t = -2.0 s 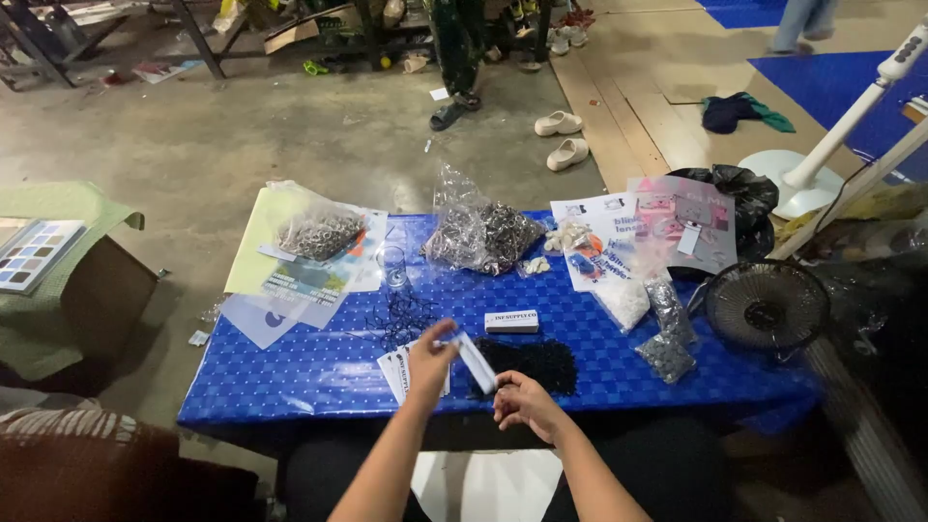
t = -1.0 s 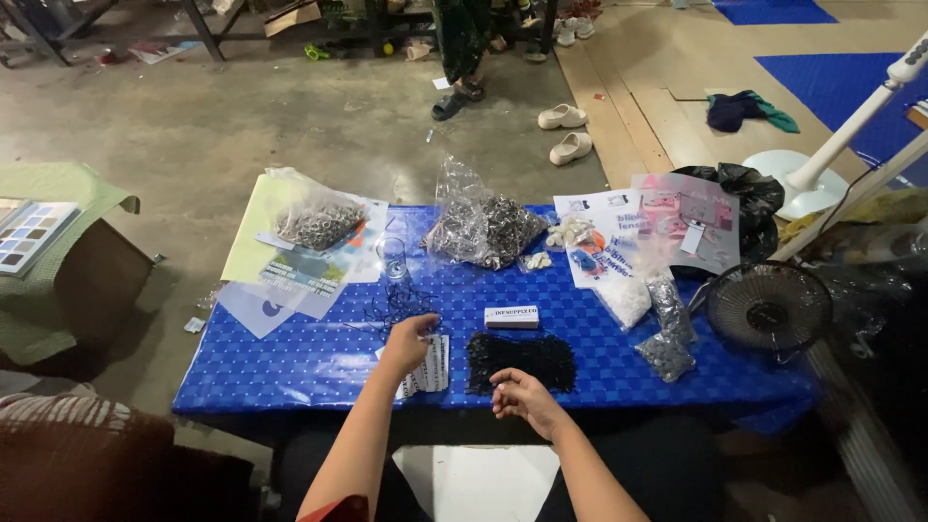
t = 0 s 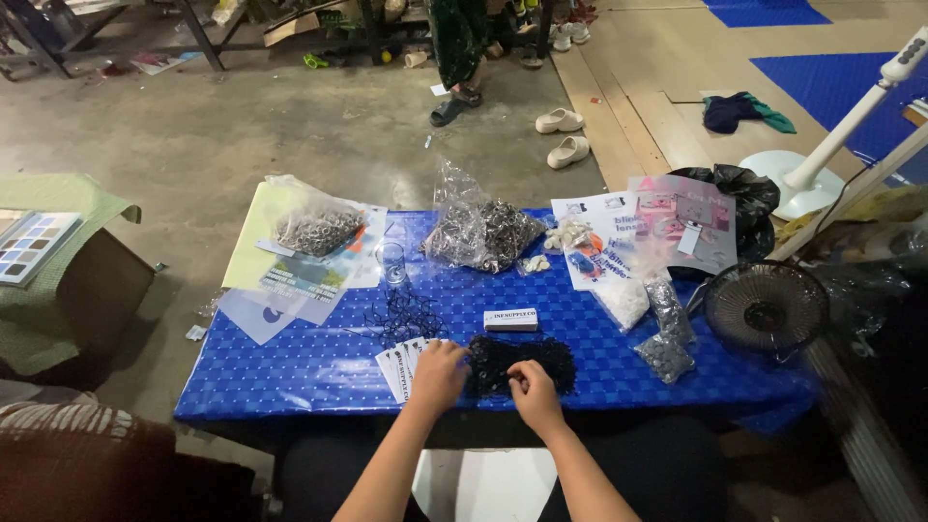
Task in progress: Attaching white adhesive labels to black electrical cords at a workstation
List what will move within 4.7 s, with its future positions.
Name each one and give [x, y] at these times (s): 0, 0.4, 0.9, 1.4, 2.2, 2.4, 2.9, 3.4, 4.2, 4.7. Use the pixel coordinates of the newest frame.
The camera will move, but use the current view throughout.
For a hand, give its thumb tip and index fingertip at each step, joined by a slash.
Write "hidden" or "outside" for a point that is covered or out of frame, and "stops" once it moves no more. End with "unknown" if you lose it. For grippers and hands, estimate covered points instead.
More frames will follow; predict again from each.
thin black cord: hidden hidden hidden [491, 373] [508, 363] [508, 363] [509, 347] [521, 346] stops
left hand: [465, 364]/[470, 352] [474, 375]/[475, 357] [475, 373]/[479, 367] [481, 369]/[484, 367] [479, 375]/[480, 374] [476, 373]/[475, 372] [475, 341]/[479, 332] [491, 330]/[493, 316] [482, 324]/[488, 316] [485, 322]/[492, 315]
right hand: [512, 380]/[506, 375] [505, 387]/[500, 374] [505, 387]/[500, 376] [508, 386]/[495, 377] [542, 360]/[530, 352] [551, 359]/[539, 350] [546, 362]/[537, 349] [543, 358]/[533, 351] stops

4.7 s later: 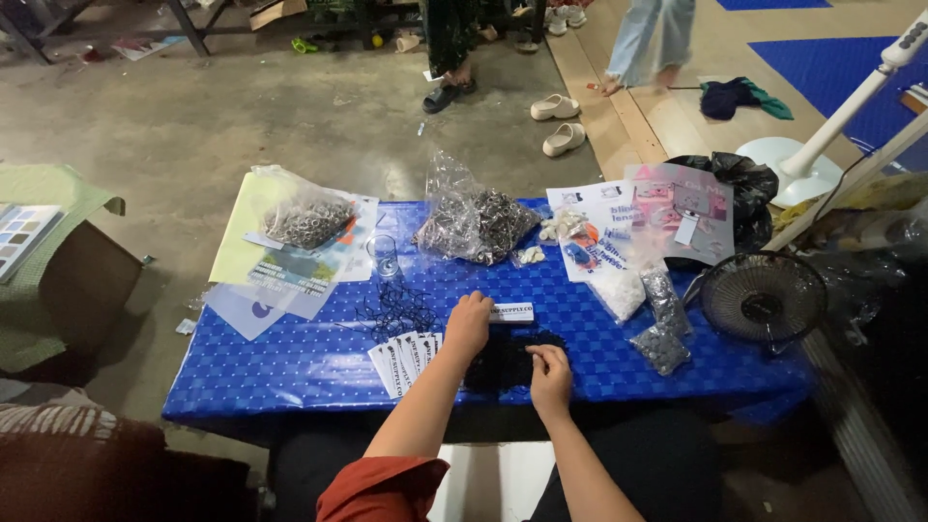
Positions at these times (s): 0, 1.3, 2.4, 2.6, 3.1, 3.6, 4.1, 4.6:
white printed label: [510, 309] [499, 280] [500, 298] [506, 300] [490, 354] [486, 377] [496, 383] [494, 386]
thin black cord: [518, 345] [516, 345] [518, 346] [518, 347] [510, 348] [498, 357] stops
left hand: [481, 317]/[488, 309] [486, 305]/[485, 298] [484, 313]/[482, 308] [484, 304]/[483, 302] [485, 334]/[492, 322] [488, 362]/[491, 355] [495, 370]/[501, 357] [494, 371]/[500, 358]
right hand: [538, 355]/[528, 350] [537, 355]/[527, 349] [537, 355]/[527, 350] [537, 357]/[527, 352] [525, 355]/[513, 349] [505, 366]/[494, 358] [502, 367]/[501, 364] [504, 366]/[507, 355]

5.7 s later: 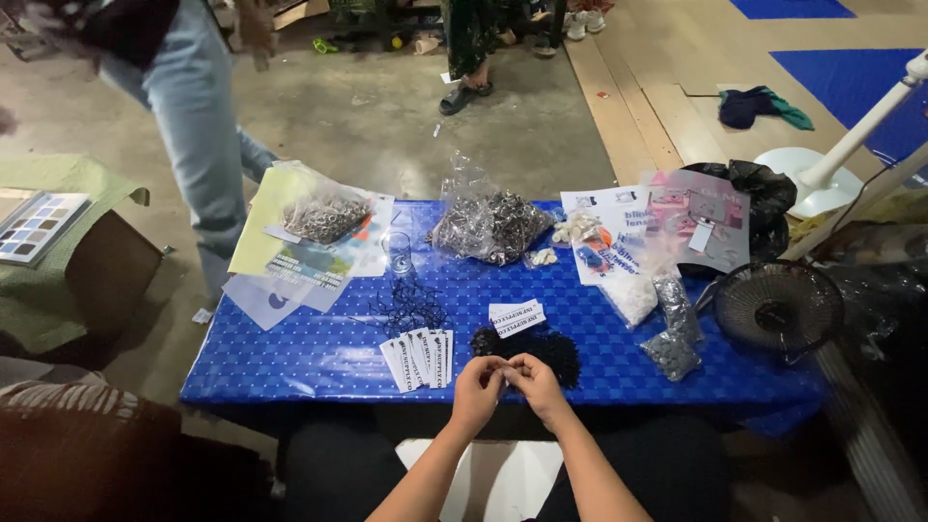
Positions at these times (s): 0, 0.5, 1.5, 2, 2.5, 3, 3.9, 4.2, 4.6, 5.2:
right hand: [503, 368]/[502, 370] [502, 368]/[504, 373] [507, 368]/[504, 374] [513, 367]/[512, 371] [511, 371]/[503, 371] [510, 370]/[509, 365] [502, 372]/[499, 370] [504, 371]/[501, 373] [512, 363]/[514, 362] [530, 353]/[528, 350]

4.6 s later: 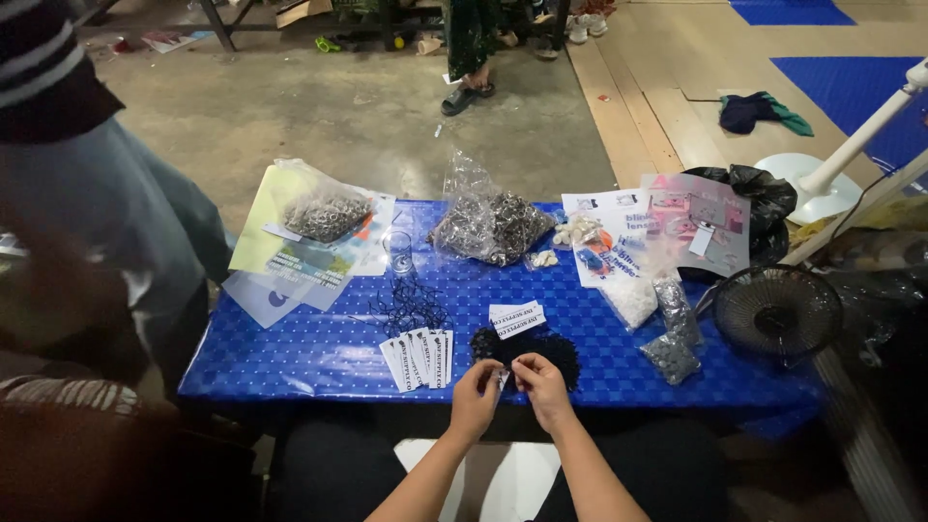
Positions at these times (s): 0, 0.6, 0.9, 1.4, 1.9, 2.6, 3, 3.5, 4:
white printed label: [500, 381] hidden hidden hidden [511, 410] [451, 349] [416, 314] [429, 357] hidden
thin black cord: [509, 368] [506, 364] [510, 363] [528, 357] [551, 374] [459, 313] [404, 276] hidden hidden
left hand: [497, 374]/[503, 368] [491, 370]/[497, 367] [491, 370]/[496, 365] [493, 375]/[496, 365] [514, 411]/[530, 395] [465, 362]/[471, 331] [413, 307]/[419, 274] [419, 350]/[431, 321] [433, 347]/[441, 330]
right hand: [512, 364]/[514, 364] [530, 355]/[528, 351] [540, 351]/[542, 349] [578, 342]/[581, 341] [592, 343]/[591, 340] [577, 345]/[574, 344] [575, 348]/[571, 346] stops

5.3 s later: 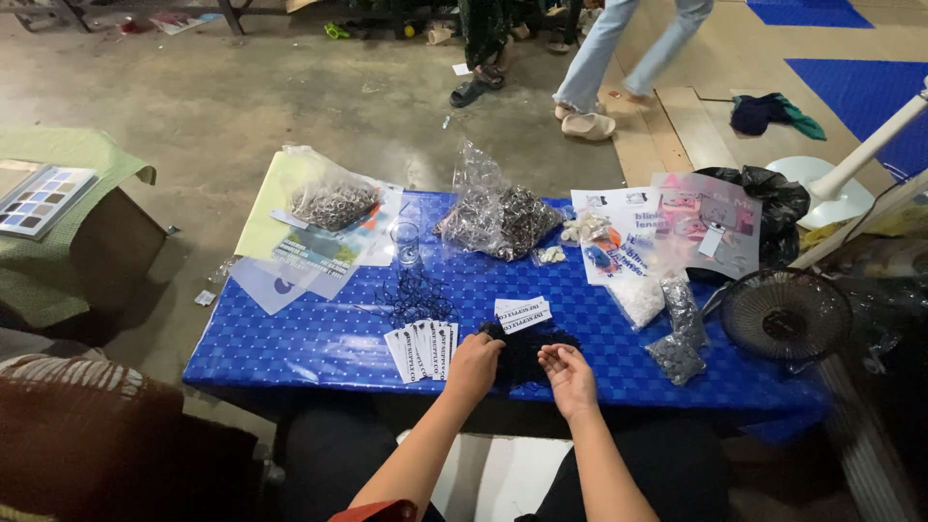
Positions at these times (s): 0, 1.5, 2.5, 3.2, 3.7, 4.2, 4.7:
thin black cord: [506, 348] [487, 344] [539, 334] [552, 340] [553, 343] [555, 345] [544, 354]
left hand: [498, 348]/[502, 347] [452, 347]/[460, 337] [505, 326]/[510, 315] [512, 329]/[518, 301] [508, 320]/[516, 301] [507, 314]/[518, 299] [516, 339]/[516, 313]
right hand: [560, 348]/[555, 346] [541, 352]/[533, 332] [586, 341]/[592, 345] [578, 345]/[586, 349] [577, 346]/[585, 349] [577, 347]/[584, 348] [558, 347]/[555, 348]

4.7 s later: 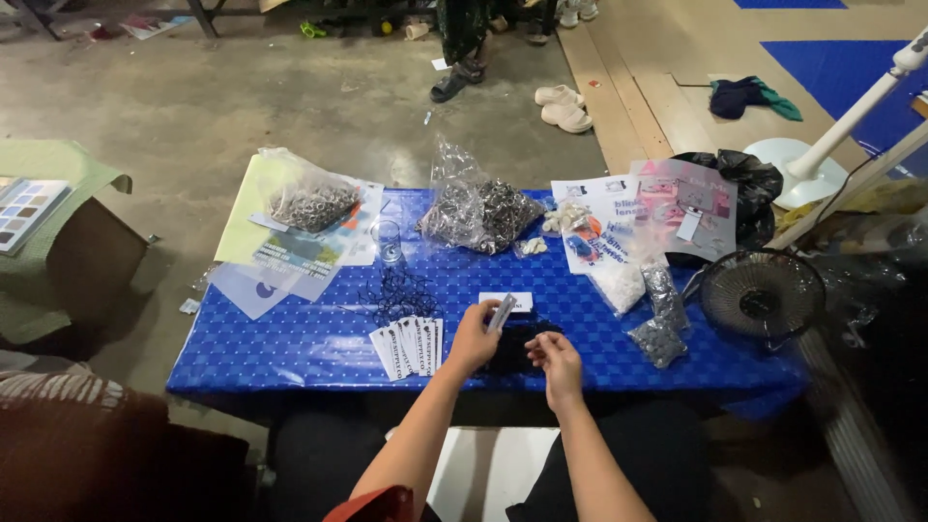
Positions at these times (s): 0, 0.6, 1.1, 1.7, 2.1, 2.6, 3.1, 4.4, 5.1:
white printed label: [500, 313] [487, 378] [484, 379] [484, 382] [481, 385] [482, 384] [481, 378] [474, 383] hidden
thin black cord: [528, 344] [503, 363] [500, 367] [495, 371] [497, 372] [494, 371] [488, 368] [489, 374] [525, 364]
left hand: [500, 331]/[499, 305] [484, 392]/[495, 359] [473, 399]/[495, 366] [484, 388]/[495, 370] [485, 390]/[493, 369] [484, 391]/[490, 366] [476, 391]/[486, 358] [482, 379]/[484, 382] [495, 390]/[495, 396]
right hand: [541, 336]/[538, 338] [499, 371]/[508, 382] [501, 373]/[511, 385] [498, 376]/[507, 388] [500, 374]/[507, 386] [494, 371]/[504, 383] [489, 370]/[488, 374] [495, 362]/[495, 364] [566, 331]/[567, 331]

